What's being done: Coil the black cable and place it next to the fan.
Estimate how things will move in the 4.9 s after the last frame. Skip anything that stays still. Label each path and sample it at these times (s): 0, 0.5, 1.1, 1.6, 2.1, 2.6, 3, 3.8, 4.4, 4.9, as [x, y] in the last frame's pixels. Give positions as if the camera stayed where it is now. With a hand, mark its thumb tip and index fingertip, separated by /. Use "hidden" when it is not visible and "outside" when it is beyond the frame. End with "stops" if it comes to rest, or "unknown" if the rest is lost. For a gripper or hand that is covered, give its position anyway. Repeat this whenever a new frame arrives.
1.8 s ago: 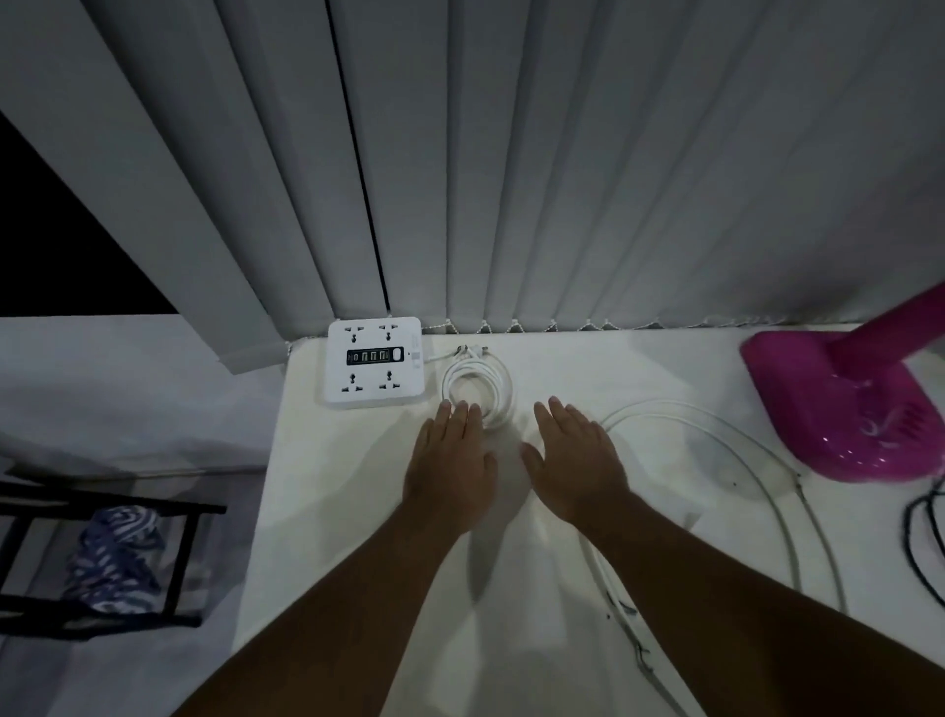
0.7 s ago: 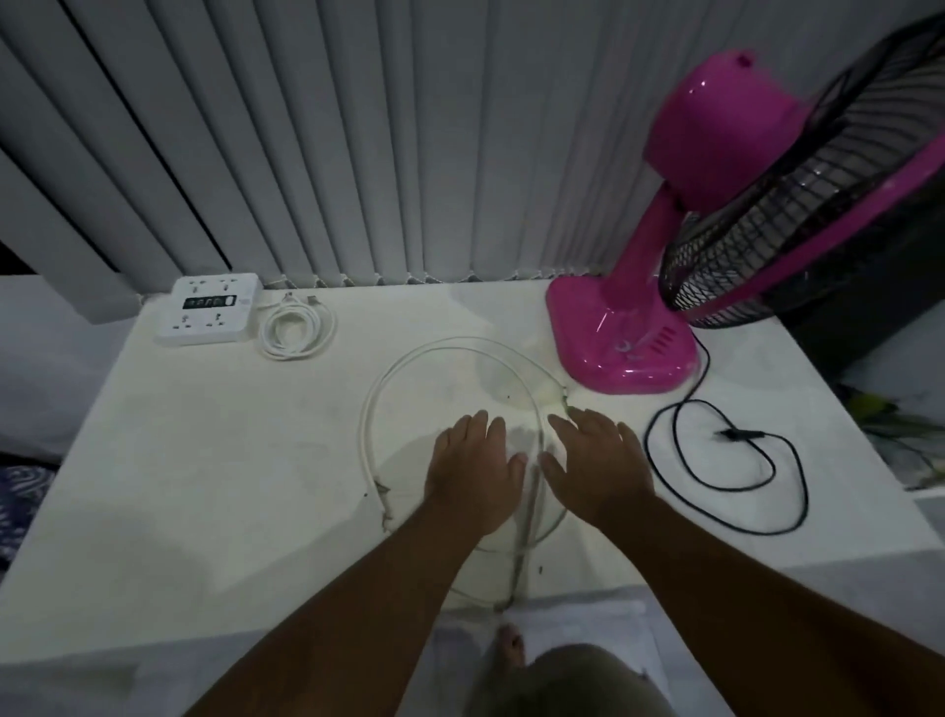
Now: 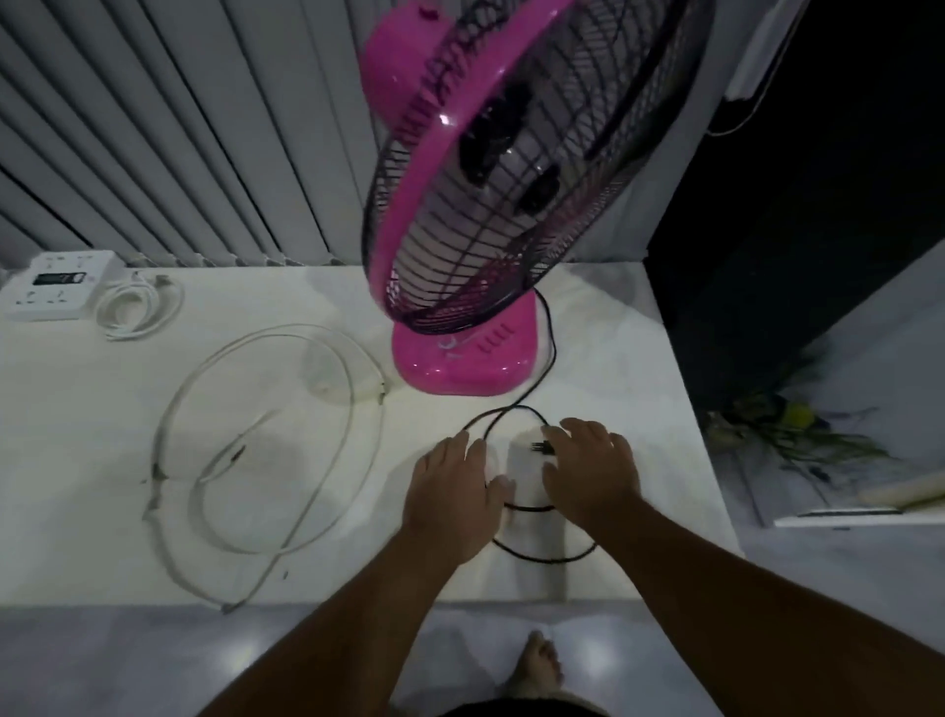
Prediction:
black fan power cable: [527, 473] [542, 465] [508, 448] [517, 439] [507, 441] [510, 451] [510, 450] [507, 446] [513, 452] [517, 460]
left hand: [502, 476]/[480, 442] [553, 450]/[541, 415] [472, 397]/[470, 406] [508, 378]/[514, 388] [494, 385]/[497, 394] [485, 407]/[503, 409] [497, 400]/[493, 427] [477, 383]/[487, 398] [488, 386]/[485, 407] [498, 394]/[503, 408]
right hand: [548, 462]/[546, 427] [590, 448]/[575, 446] [548, 419]/[529, 428] [538, 373]/[520, 388] [525, 381]/[504, 425] [516, 404]/[523, 401] [516, 395]/[517, 407] [508, 421]/[502, 401] [518, 405]/[516, 402] [506, 415]/[508, 401]

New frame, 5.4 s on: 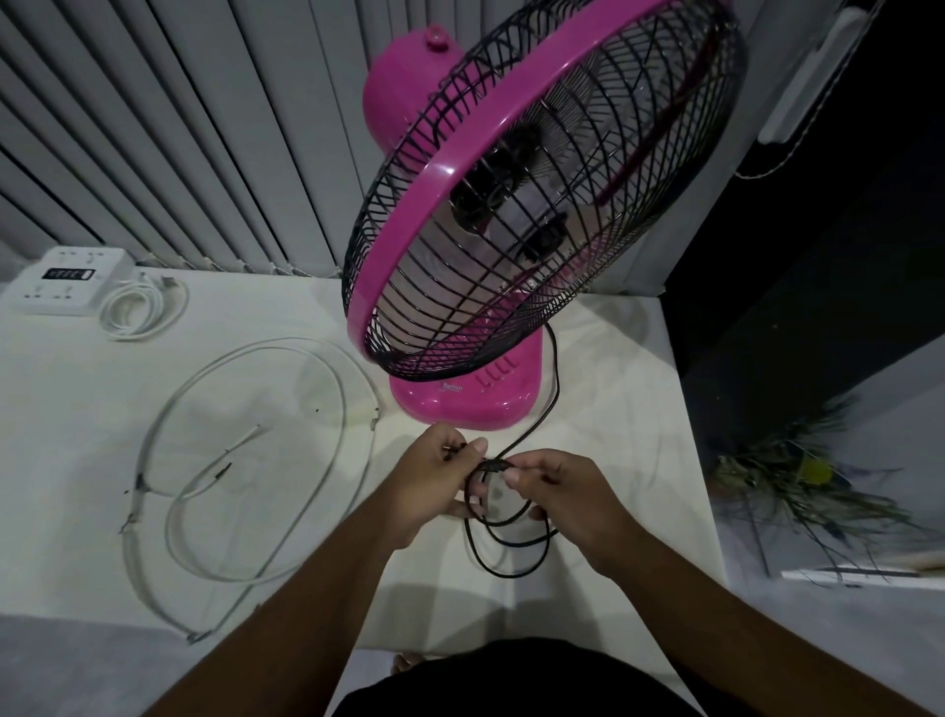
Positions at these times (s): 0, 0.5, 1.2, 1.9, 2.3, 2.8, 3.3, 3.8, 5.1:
black fan power cable: [505, 510] [505, 509] [512, 483] [511, 481] [509, 488] [504, 480] [500, 484] [497, 475] [502, 467]
left hand: [483, 439]/[469, 455] [471, 456]/[475, 464] [485, 451]/[508, 474] [504, 458]/[501, 451] [501, 477]/[499, 458] [468, 466]/[485, 460] [459, 453]/[475, 437] [453, 438]/[468, 411] [466, 427]/[488, 439]
right hand: [506, 472]/[502, 466] [509, 467]/[499, 461] [531, 436]/[506, 435] [527, 431]/[514, 435] [521, 438]/[514, 450] [497, 460]/[528, 418] [534, 426]/[521, 455] [536, 429]/[512, 445] [535, 439]/[496, 483]

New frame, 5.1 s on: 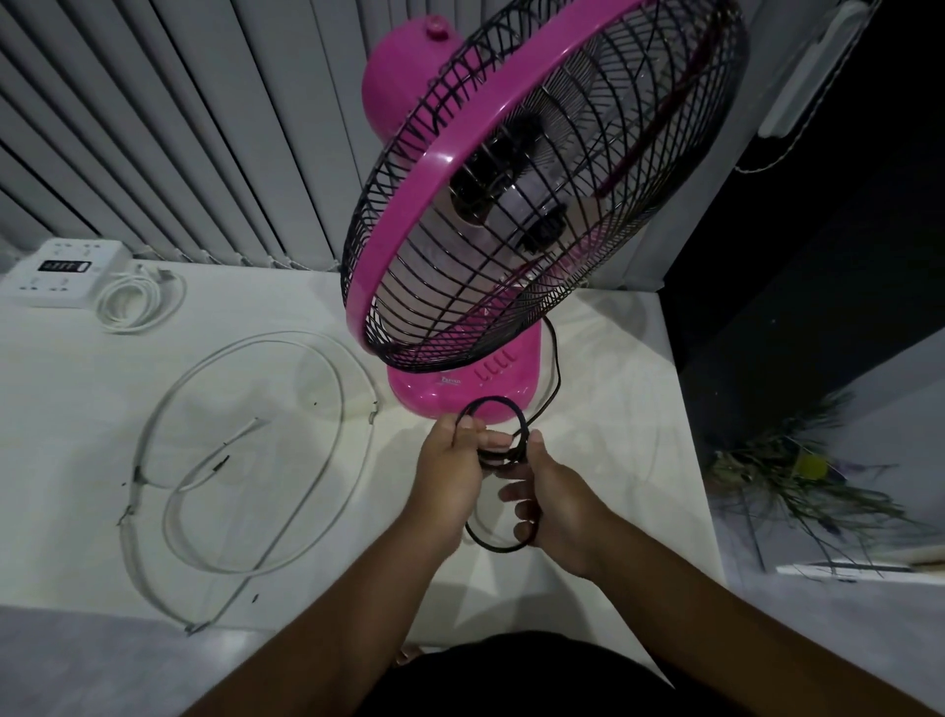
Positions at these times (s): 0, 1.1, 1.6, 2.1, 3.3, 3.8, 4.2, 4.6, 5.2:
black fan power cable: [501, 460] [512, 474] [514, 471] [512, 475] [522, 439] [556, 434] [594, 437] [583, 431] [588, 422]
left hand: [464, 420]/[486, 432] [486, 441]/[500, 456] [503, 454]/[506, 458] [496, 465]/[508, 432] [501, 425]/[512, 420] [529, 405]/[540, 441] [567, 438]/[589, 438] [548, 407]/[567, 425] [568, 399]/[584, 408]
right hand: [533, 432]/[494, 475] [532, 440]/[512, 427] [543, 441]/[526, 428] [529, 451]/[510, 448] [515, 426]/[508, 410] [554, 410]/[556, 386] [605, 403]/[589, 407] [584, 395]/[581, 399] [591, 394]/[583, 394]

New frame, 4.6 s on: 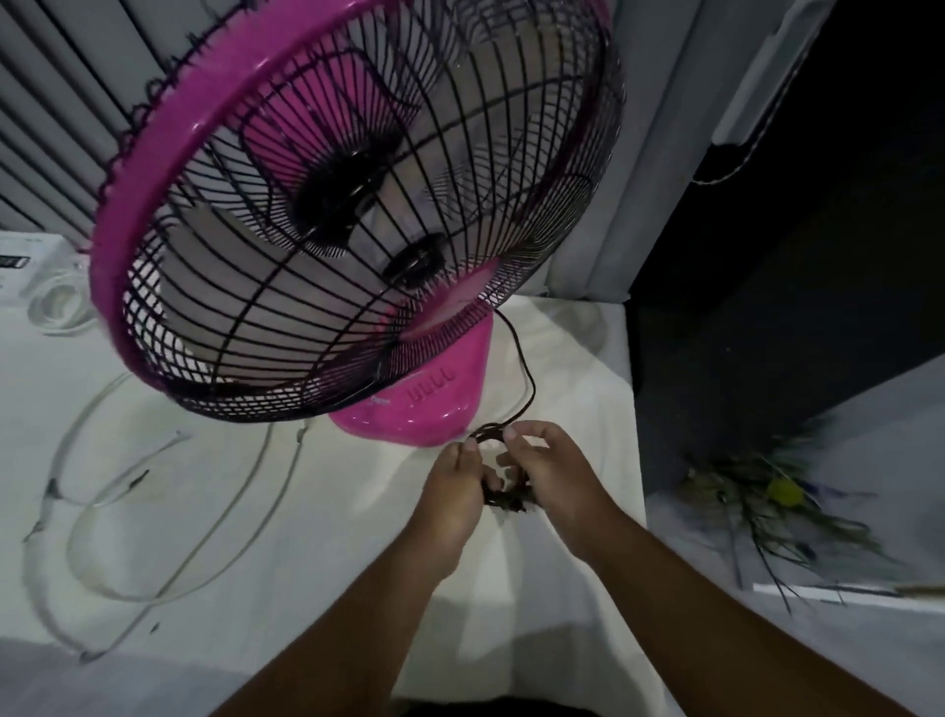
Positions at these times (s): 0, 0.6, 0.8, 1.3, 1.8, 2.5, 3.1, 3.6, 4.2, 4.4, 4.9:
black fan power cable: [503, 467] [513, 457] [507, 441] [526, 441] [537, 433] [529, 442] [529, 431] [532, 428] [530, 435] stops
left hand: [468, 439]/[490, 459] [494, 430]/[511, 439] [485, 428]/[501, 432] [525, 447]/[531, 444] [519, 428]/[534, 441] [507, 409]/[516, 418] [489, 415]/[496, 413] [496, 396]/[512, 397] [519, 420]/[541, 419] [515, 415]/[537, 417] [509, 415]/[516, 420]
right hand: [505, 429]/[506, 431] [517, 427]/[510, 425] [533, 423]/[538, 445] [537, 435]/[536, 415] [544, 423]/[550, 402] [532, 425]/[519, 416] [547, 412]/[539, 404] [546, 409]/[532, 408] [548, 425]/[535, 417] [552, 410]/[529, 418] [540, 419]/[533, 430]

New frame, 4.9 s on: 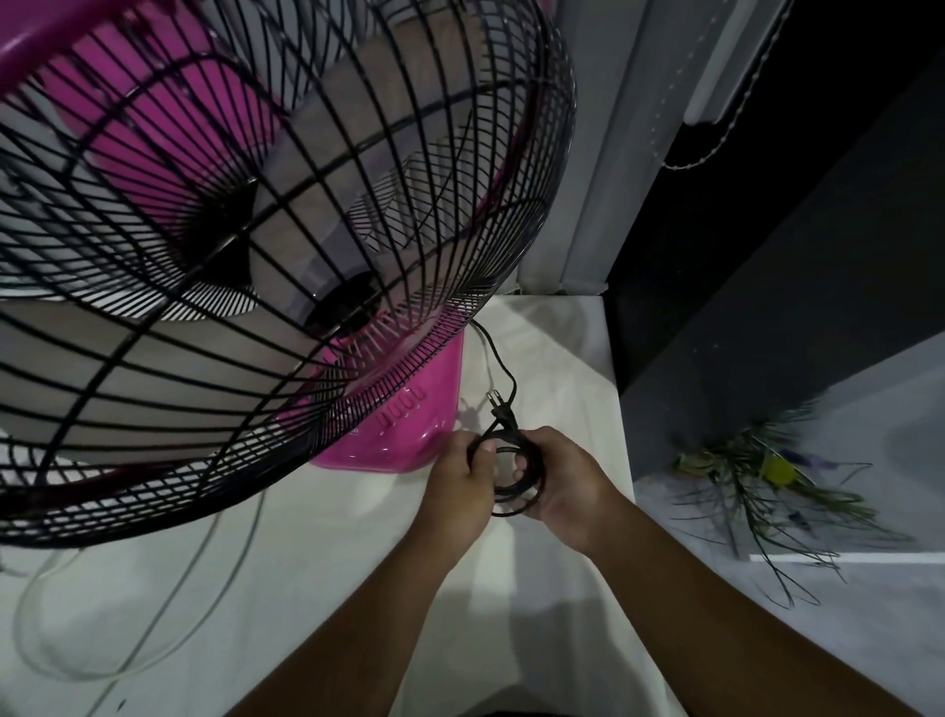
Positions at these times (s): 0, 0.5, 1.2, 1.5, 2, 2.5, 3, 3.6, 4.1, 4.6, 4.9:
black fan power cable: [508, 466] [502, 455] [507, 452] [507, 450] [504, 446] [499, 422] [506, 422] [515, 423] [514, 407] [508, 395] [506, 392]
left hand: [486, 438]/[495, 442] [475, 426]/[484, 422] [510, 446]/[500, 435] [501, 452]/[488, 419] [491, 451]/[498, 423] [490, 406]/[489, 407] [497, 394]/[499, 411] [499, 393]/[516, 402] [494, 401]/[506, 393] [494, 382]/[510, 380] [485, 388]/[499, 386]
right hand: [519, 440]/[513, 454] [520, 435]/[504, 439] [519, 432]/[506, 429] [517, 437]/[499, 435] [518, 428]/[508, 415] [507, 416]/[510, 398] [515, 404]/[503, 394] [520, 387]/[507, 389] [523, 387]/[513, 387] [528, 372]/[521, 368] [538, 399]/[510, 420]

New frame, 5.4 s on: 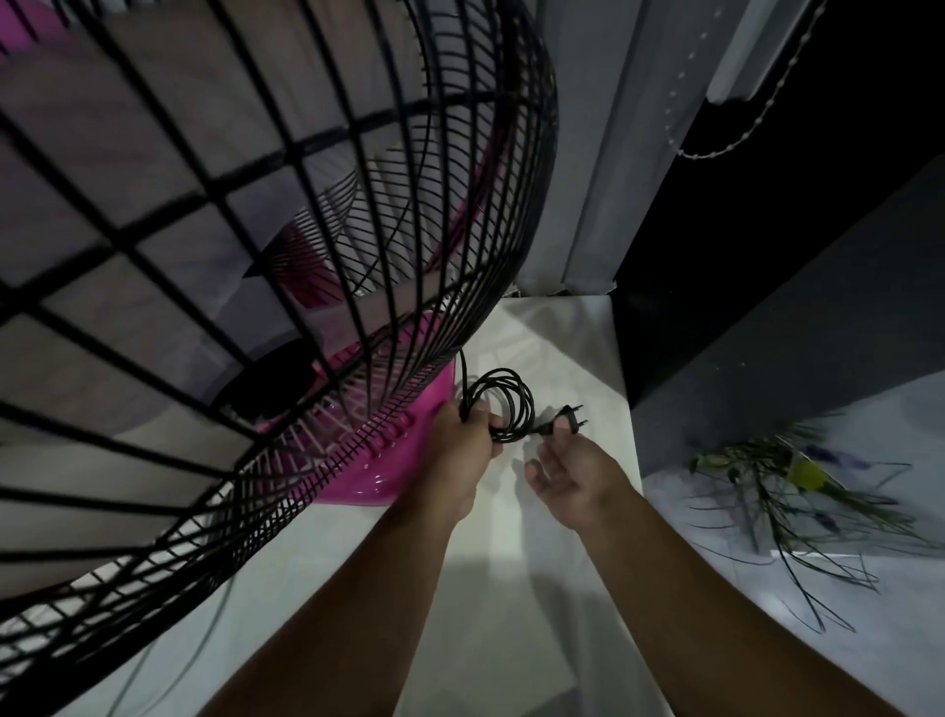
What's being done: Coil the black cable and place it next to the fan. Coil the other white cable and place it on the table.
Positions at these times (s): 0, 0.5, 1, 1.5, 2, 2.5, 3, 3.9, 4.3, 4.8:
black fan power cable: [502, 407] [505, 399] [505, 408] [512, 412] [517, 408] [516, 411] [519, 415] stops
left hand: [478, 403]/[488, 401] [483, 397]/[470, 383] [477, 403]/[487, 389] [495, 403]/[510, 399] [504, 404]/[514, 400] [504, 418]/[511, 415] [506, 442]/[485, 387] [449, 516]/[431, 451] [311, 607]/[297, 532] outside/[90, 671]
right hand: [552, 415]/[538, 422] [537, 407]/[531, 386] [507, 425]/[515, 391] [514, 406]/[503, 403] [519, 404]/[521, 402] [516, 418]/[534, 412] [526, 421]/[549, 375] [483, 497]/[500, 435] [349, 591]/[380, 527] outside/[196, 637]

